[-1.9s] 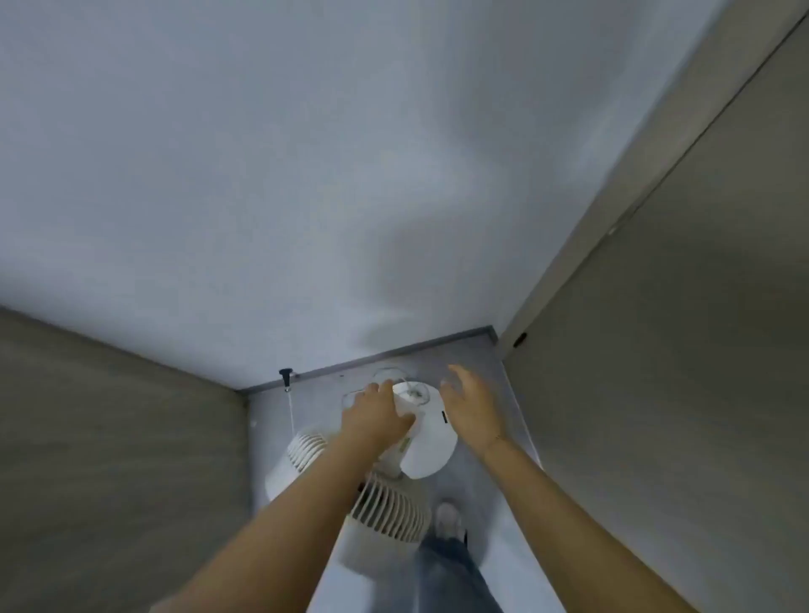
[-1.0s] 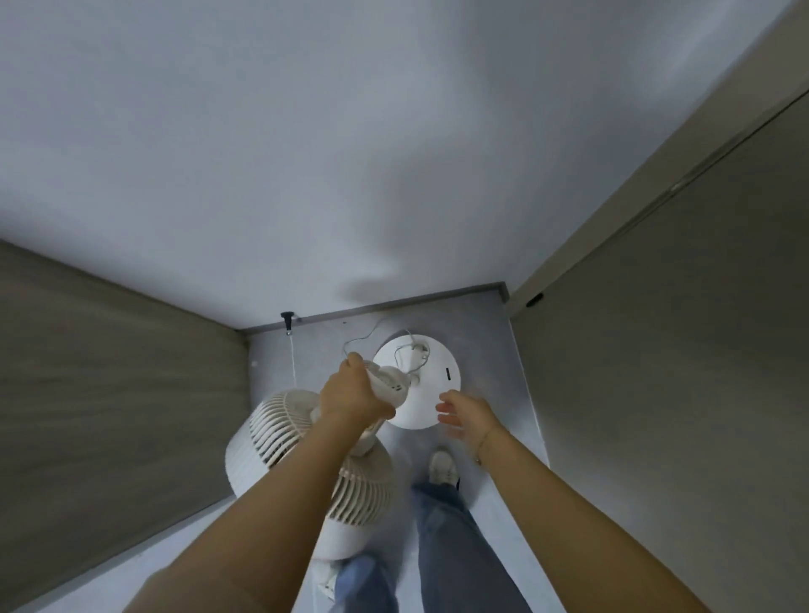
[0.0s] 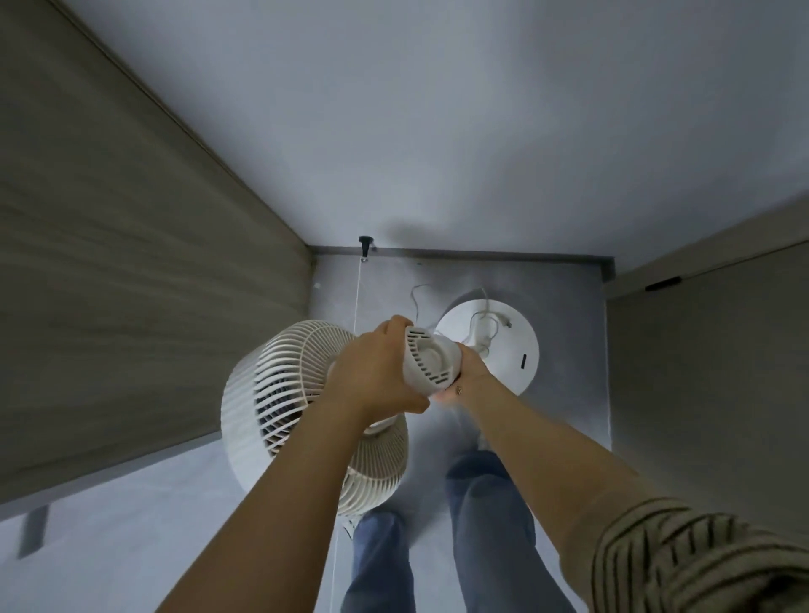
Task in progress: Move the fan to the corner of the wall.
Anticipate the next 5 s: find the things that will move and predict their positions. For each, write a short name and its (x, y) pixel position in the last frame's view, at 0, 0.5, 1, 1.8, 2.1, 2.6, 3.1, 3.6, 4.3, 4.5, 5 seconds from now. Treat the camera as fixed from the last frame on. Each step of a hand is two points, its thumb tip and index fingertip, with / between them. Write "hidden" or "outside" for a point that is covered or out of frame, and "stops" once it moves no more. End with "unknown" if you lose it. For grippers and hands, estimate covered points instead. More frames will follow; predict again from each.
white pedestal fan: (377, 402) (223, 568) outside hidden hidden hidden hidden hidden outside outside outside
left hand: (429, 402)/(417, 334) (293, 580)/(302, 470) outside unknown
right hand: (430, 344)/(423, 353) (370, 432)/(353, 448) outside outside outside outside outside outside outside outside outside

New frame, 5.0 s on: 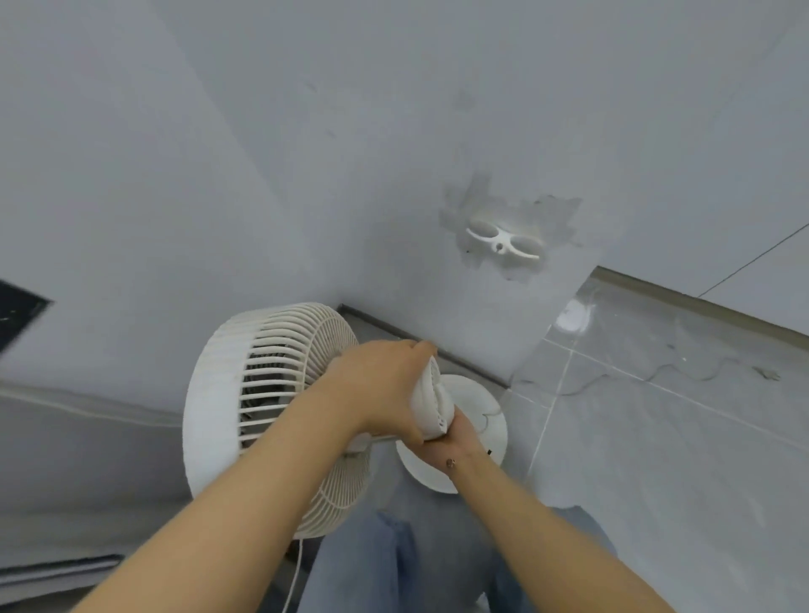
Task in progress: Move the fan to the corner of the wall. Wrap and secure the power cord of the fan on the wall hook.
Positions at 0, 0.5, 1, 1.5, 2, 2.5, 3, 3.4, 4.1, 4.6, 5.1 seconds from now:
white pedestal fan: (351, 432) (380, 485) outside (313, 550) (249, 461) (323, 457) stops
white power cord with plug: (607, 377) (607, 377) (607, 377) (607, 377) (607, 377) (513, 392) (558, 425) (546, 417) (586, 506) (512, 446) (524, 430)
left hand: (427, 438)/(430, 371) (436, 469)/(447, 396) (434, 503)/(433, 431) (372, 464)/(363, 378) (357, 409)/(369, 358) (414, 430)/(407, 413) (517, 391)/(514, 404) (505, 401)/(490, 417) (471, 374)/(478, 379) (477, 355)/(488, 357) (444, 335)/(451, 343)
right hand: (419, 395)/(399, 389) (447, 432)/(423, 425) (516, 486)/(495, 469) (513, 460)/(492, 445) (515, 428)/(502, 434) (533, 408)/(522, 405) (588, 427)/(577, 425) (602, 418)/(590, 419) (586, 432)/(567, 441) (532, 477)/(530, 497) (547, 462)/(543, 472)

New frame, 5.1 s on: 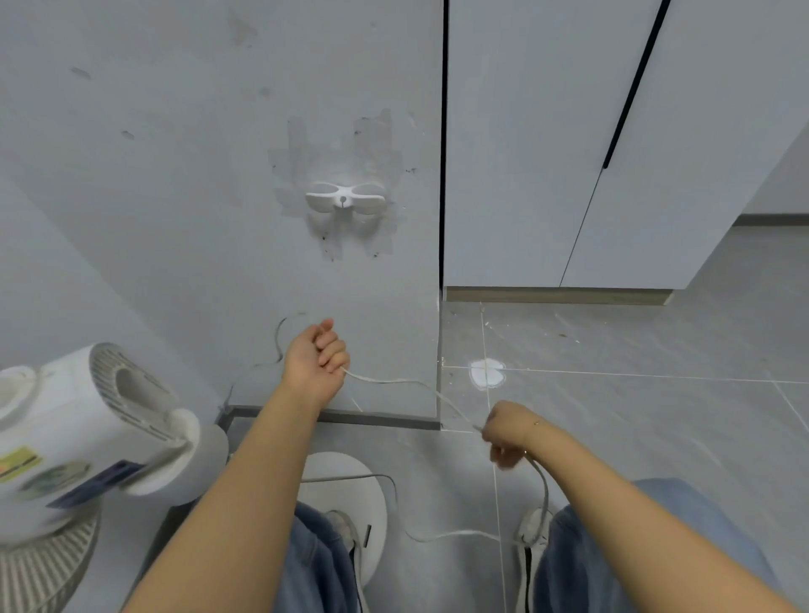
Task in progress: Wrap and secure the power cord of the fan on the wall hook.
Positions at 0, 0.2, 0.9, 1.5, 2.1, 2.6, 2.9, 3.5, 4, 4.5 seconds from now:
white power cord with plug: (449, 403) (379, 417) (395, 417) (454, 433) (454, 462) (423, 425) (392, 416) (332, 316) (354, 307) (355, 313)
left hand: (325, 329)/(331, 325) (373, 327)/(378, 346) (321, 435)/(322, 452) (363, 338)/(394, 347) (364, 267)/(383, 261) (248, 98)/(260, 83) (248, 127)/(260, 113) (307, 162)/(301, 146) (334, 187)/(336, 163) (330, 183)/(338, 163)
right hand: (491, 437)/(492, 452) (451, 358)/(427, 389) (500, 364)/(494, 355) (440, 344)/(426, 361) (446, 363)/(423, 375) (355, 257)/(331, 258) (347, 272)/(322, 283) (329, 233)/(321, 245) (348, 229)/(342, 241) (348, 224)/(340, 235)

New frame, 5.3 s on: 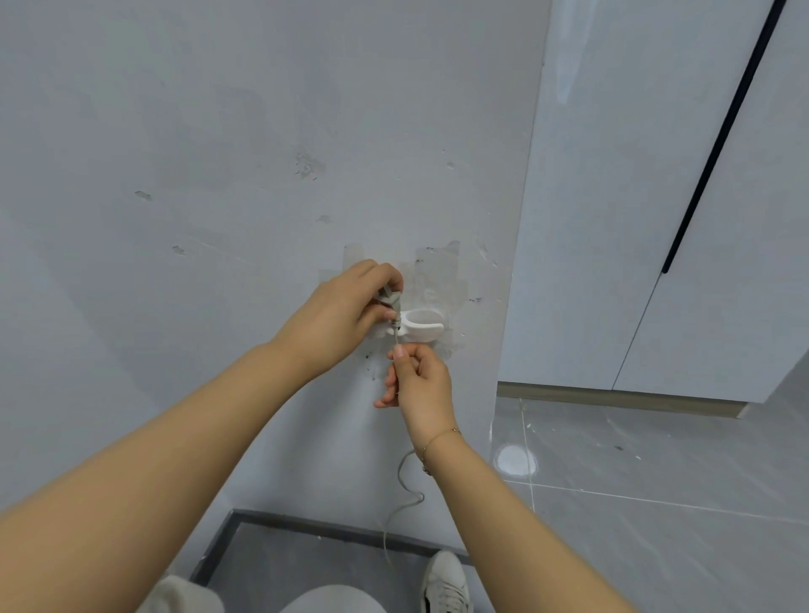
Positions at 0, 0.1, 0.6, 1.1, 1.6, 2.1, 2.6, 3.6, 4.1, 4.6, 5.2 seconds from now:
white power cord with plug: (401, 474) (402, 473) (398, 470) (397, 467) (400, 480) (373, 485) (356, 461) (466, 440) (458, 469) (393, 474) (391, 517)
left hand: (387, 306)/(395, 292) (388, 307)/(394, 294) (393, 303)/(392, 284) (400, 310)/(397, 291) (306, 344)/(312, 346) (283, 354)/(295, 357) (318, 333)/(334, 330) (387, 332)/(384, 314) (378, 321)/(387, 314) (381, 321)/(377, 314) (286, 344)/(301, 343)
right hand: (399, 348)/(388, 358) (397, 347)/(388, 357) (395, 343)/(384, 347) (397, 353)/(387, 362) (414, 395)/(410, 394) (350, 353)/(349, 356) (356, 307)/(352, 291) (454, 279)/(446, 275) (460, 335)/(454, 338) (417, 365)/(418, 388) (371, 380)/(360, 411)

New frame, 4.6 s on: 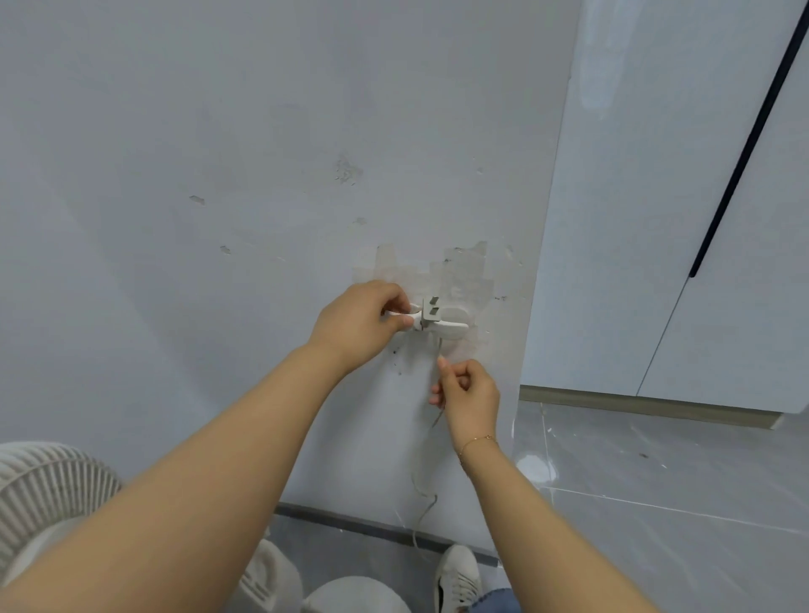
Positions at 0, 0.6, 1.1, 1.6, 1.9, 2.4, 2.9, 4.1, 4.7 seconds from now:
white power cord with plug: (420, 461) (416, 504) (403, 479) (444, 457) (466, 453) (462, 447) (456, 436) (462, 450) (398, 468)
left hand: (411, 316)/(407, 311) (321, 337)/(335, 336) (372, 344)/(373, 351) (377, 340)/(381, 338) (381, 320)/(384, 317) (395, 283)/(390, 298) (388, 314)/(391, 307) (419, 322)/(417, 313) (419, 324)/(420, 311)
right hand: (443, 360)/(443, 382) (398, 374)/(387, 403) (374, 374)/(372, 389) (408, 367)/(414, 396) (425, 324)/(428, 347) (435, 288)/(434, 307) (459, 282)/(458, 302) (516, 335)/(504, 351) (424, 377)/(410, 390)

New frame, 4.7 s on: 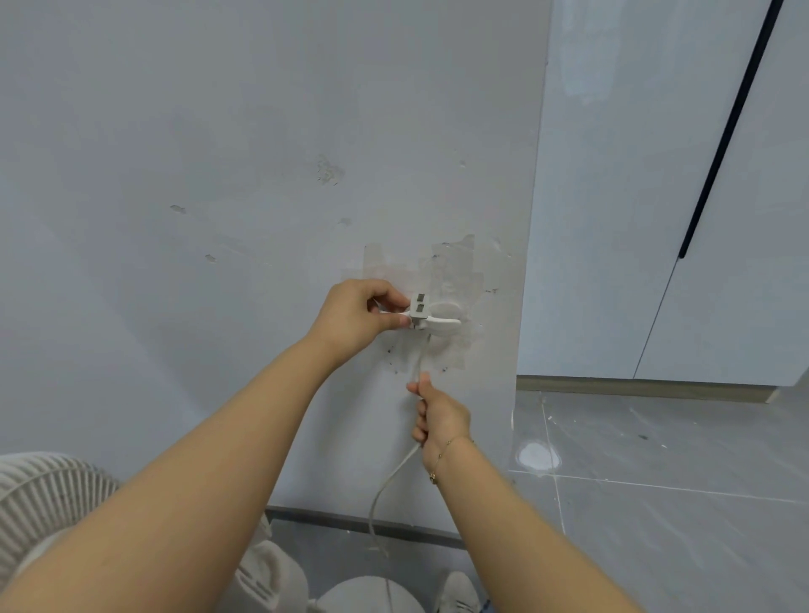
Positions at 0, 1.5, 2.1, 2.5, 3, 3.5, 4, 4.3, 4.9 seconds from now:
white power cord with plug: (398, 468) (459, 463) (458, 441) (452, 425) (469, 424) (471, 436) (468, 444) (459, 456) (417, 461)
left hand: (410, 322)/(411, 309) (378, 341)/(382, 349) (374, 300)/(371, 301) (386, 288)/(392, 285) (399, 310)/(402, 307) (395, 303)/(397, 310) (410, 303)/(405, 307) (406, 311)/(411, 309) (335, 309)/(345, 314)
right hand: (420, 375)/(406, 388) (406, 368)/(411, 391) (418, 319)/(412, 338) (462, 275)/(446, 286) (509, 274)/(491, 286) (499, 295)/(484, 302) (468, 295)/(469, 310) (466, 323)/(462, 339) (419, 364)/(410, 378)

